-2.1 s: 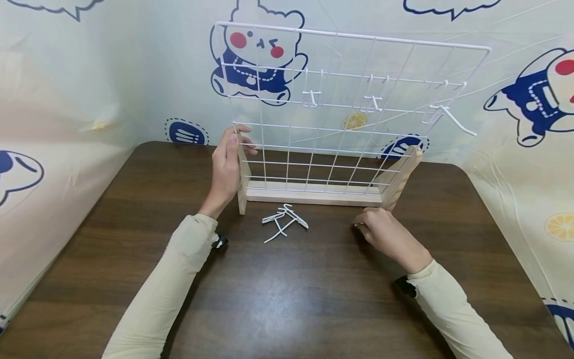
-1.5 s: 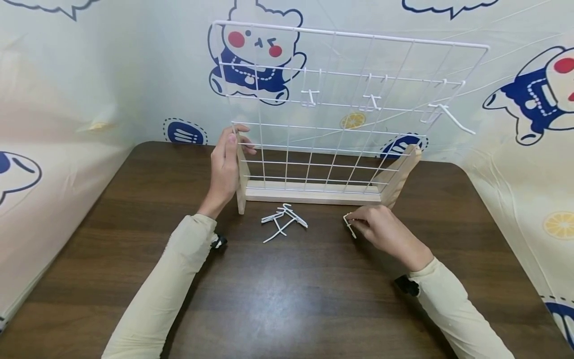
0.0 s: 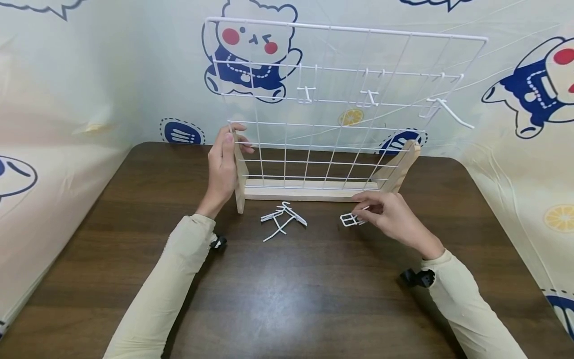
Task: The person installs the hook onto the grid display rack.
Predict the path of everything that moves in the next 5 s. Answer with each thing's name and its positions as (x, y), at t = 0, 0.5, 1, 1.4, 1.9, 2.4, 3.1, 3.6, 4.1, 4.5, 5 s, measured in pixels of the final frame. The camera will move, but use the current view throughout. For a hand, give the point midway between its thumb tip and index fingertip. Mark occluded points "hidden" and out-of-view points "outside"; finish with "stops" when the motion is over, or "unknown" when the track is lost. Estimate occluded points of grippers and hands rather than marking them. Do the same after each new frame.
white wire hook: (352, 218) (354, 221) (350, 229) (348, 224) (352, 215) (356, 206) (370, 173) (375, 159) (373, 159) (371, 163) (369, 164)
right hand: (346, 208) (347, 207) (343, 223) (343, 222) (345, 216) (351, 207) (366, 173) (372, 156) (369, 160) (363, 168) (360, 179)

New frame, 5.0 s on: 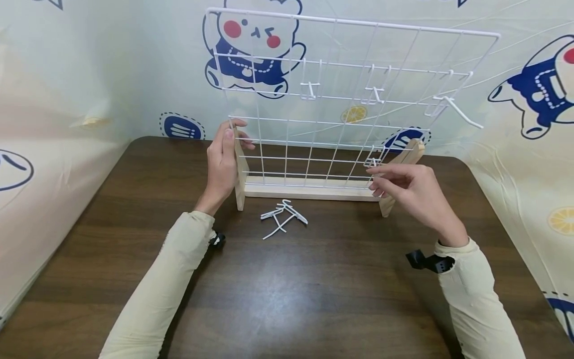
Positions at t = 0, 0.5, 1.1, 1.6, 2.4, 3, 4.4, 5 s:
white wire hook: (291, 215) (291, 215) (291, 215) (291, 215) (289, 217) (292, 217) (306, 217) (307, 216)
right hand: (363, 178) (351, 190) (316, 211) (292, 223) (268, 240) (280, 234) (293, 211) (297, 211)

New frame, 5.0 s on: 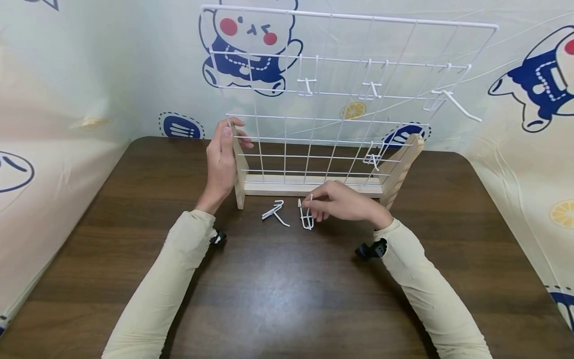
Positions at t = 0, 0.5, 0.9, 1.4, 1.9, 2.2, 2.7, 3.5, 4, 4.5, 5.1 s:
white wire hook: (307, 213) (306, 204) (306, 195) (313, 183) (319, 171) (322, 162) (326, 154) (322, 158) stops
right hand: (297, 209) (297, 200) (300, 191) (311, 180) (321, 171) (325, 162) (328, 152) (318, 157) (309, 177) (298, 190) (287, 208)

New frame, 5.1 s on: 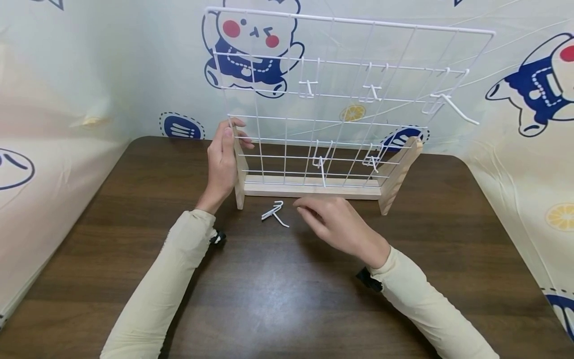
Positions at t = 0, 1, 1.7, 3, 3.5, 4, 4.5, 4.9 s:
white wire hook: (274, 213) (274, 213) (273, 213) (276, 219) (279, 224) (283, 223) (283, 235) (283, 237)
right hand: (287, 208) (274, 212) (272, 226) (285, 234) (291, 239) (291, 233) (278, 229) (275, 234)

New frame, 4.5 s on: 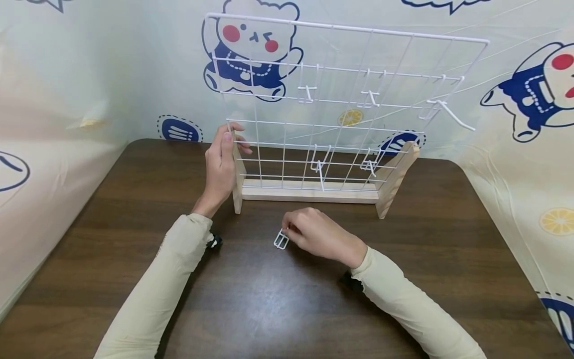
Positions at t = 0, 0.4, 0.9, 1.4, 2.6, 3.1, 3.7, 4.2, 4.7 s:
white wire hook: (282, 238) (281, 240) (283, 235) (278, 242) (280, 228) (281, 220) (272, 204) (268, 188) (269, 172)
right hand: (277, 232) (273, 237) (275, 232) (269, 238) (271, 225) (271, 216) (260, 199) (255, 187) (257, 172)

